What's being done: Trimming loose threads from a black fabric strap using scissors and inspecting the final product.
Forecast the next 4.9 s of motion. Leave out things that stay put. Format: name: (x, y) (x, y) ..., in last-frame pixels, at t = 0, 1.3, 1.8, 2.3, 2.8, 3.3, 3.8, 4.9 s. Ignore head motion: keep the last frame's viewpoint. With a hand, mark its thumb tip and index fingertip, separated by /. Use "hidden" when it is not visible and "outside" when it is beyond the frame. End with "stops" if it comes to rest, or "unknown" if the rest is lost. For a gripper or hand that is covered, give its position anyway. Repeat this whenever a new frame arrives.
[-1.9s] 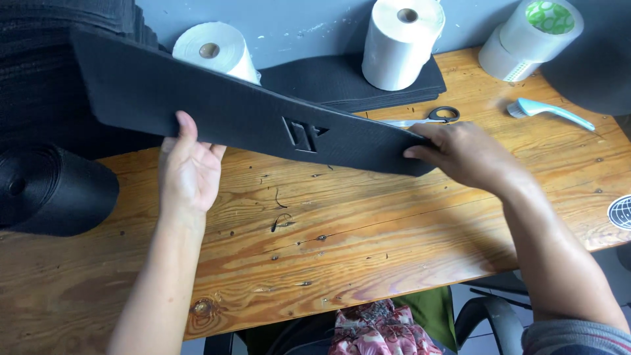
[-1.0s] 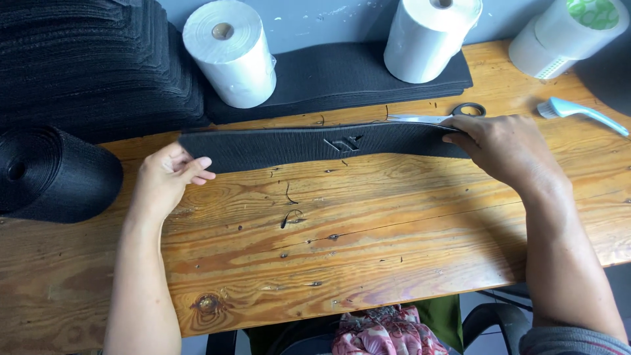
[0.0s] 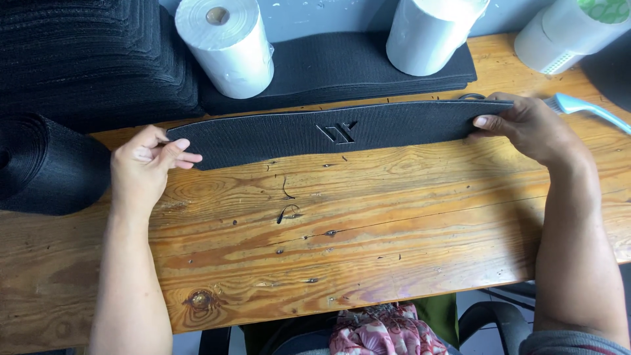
left hand: (184, 140)/(171, 152) (183, 140)/(177, 153) (190, 141)/(177, 152) (194, 144)/(182, 153) (198, 148)/(188, 157) (201, 151)/(191, 159) (202, 154)/(189, 161) (196, 148)/(186, 160)
right hand: (476, 122)/(477, 125) (478, 119)/(479, 118) (478, 115)/(475, 110) (479, 116)/(475, 110) (478, 117)/(470, 115) stops

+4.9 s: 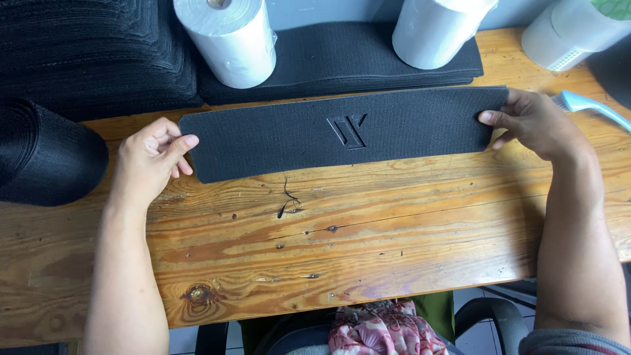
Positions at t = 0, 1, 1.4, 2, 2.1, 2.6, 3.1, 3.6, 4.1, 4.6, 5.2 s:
black fabric strap with logo: (347, 131) (338, 138) (325, 143) (311, 149) (310, 151) (303, 151) (287, 142) (299, 134) (283, 147) (303, 141) (325, 129)
left hand: (194, 139)/(184, 151) (190, 147)/(178, 157) (169, 157)/(155, 175) (153, 164)/(145, 175) (150, 164)/(142, 175) (148, 167)/(142, 177) (121, 161)/(113, 175) (95, 151)/(92, 160) (110, 163)/(100, 169) (143, 155)/(136, 157) (156, 146)/(154, 150)
right hand: (482, 118)/(476, 115) (476, 125)/(465, 119) (464, 128)/(464, 132) (453, 129)/(454, 126) (451, 131)/(455, 127) (448, 130)/(461, 136) (471, 109)/(458, 106) (501, 99)/(478, 107) (455, 124)/(470, 126) (465, 122)/(472, 122) (477, 108)/(486, 112)

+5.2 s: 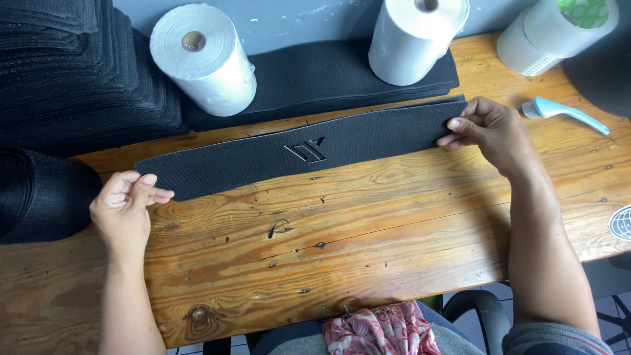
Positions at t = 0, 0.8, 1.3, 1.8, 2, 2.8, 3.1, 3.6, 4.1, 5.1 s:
black fabric strap with logo: (306, 151) (313, 152) (302, 155) (288, 171) (285, 174) (286, 170) (284, 169) (274, 176) (255, 193) (214, 219)
left hand: (146, 176)/(145, 180) (157, 177)/(149, 186) (147, 180)/(139, 187) (149, 194)/(146, 201) (147, 196)/(143, 200) (147, 199)/(144, 204) (146, 201)/(142, 203) (134, 205)/(130, 209) (121, 217)/(118, 223) (333, 159)/(320, 158)
right hand: (450, 122)/(459, 126) (459, 126)/(470, 127) (452, 126)/(467, 130) (434, 141)/(447, 142) (427, 144)/(442, 148) (427, 133)/(445, 109) (429, 132)/(423, 115) (419, 139)/(437, 106) (392, 156)/(404, 122) (348, 172)/(352, 132)

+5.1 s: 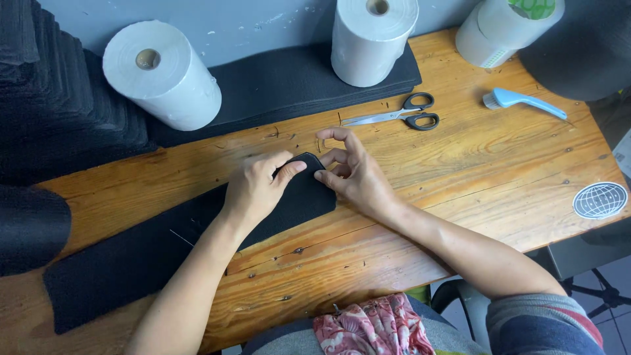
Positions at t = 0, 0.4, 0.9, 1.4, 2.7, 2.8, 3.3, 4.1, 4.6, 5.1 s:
black fabric strap with logo: (187, 235) (185, 230) (184, 230) (185, 228) (181, 231) (181, 230) (182, 228) (187, 227) (186, 226) (232, 195)
left hand: (303, 164)/(292, 164) (295, 161)/(284, 163) (288, 154)/(279, 158) (283, 158)/(270, 161) (282, 148)/(266, 159) (282, 148)/(264, 161) (282, 153)/(270, 157) (296, 164)/(284, 163) (303, 166)/(291, 149) (216, 187)/(201, 173)
right hand: (321, 176)/(321, 136) (314, 197)/(318, 200) (317, 188)/(326, 194) (313, 195)/(317, 194) (313, 186)/(320, 197) (313, 187)/(319, 197) (315, 186)/(317, 190) (316, 185)/(318, 180) (321, 170)/(330, 176) (366, 123)/(381, 131)

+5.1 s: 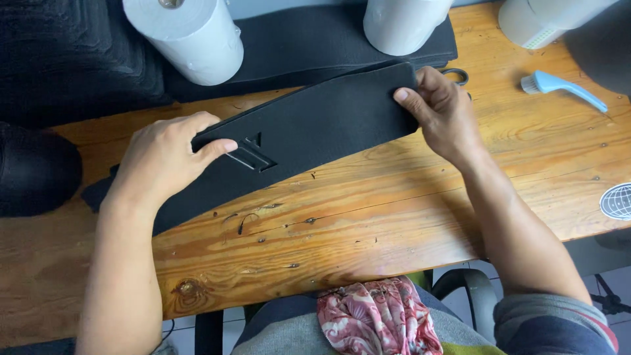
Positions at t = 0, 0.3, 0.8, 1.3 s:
black fabric strap with logo: (248, 154) (250, 156) (246, 163) (174, 149)
left hand: (233, 145)/(218, 129) (233, 147)/(220, 124) (245, 134)/(247, 120) (148, 113)/(144, 102)
right hand: (398, 91)/(412, 101) (405, 89)/(424, 99) (385, 110)/(399, 119) (504, 57)/(501, 44)

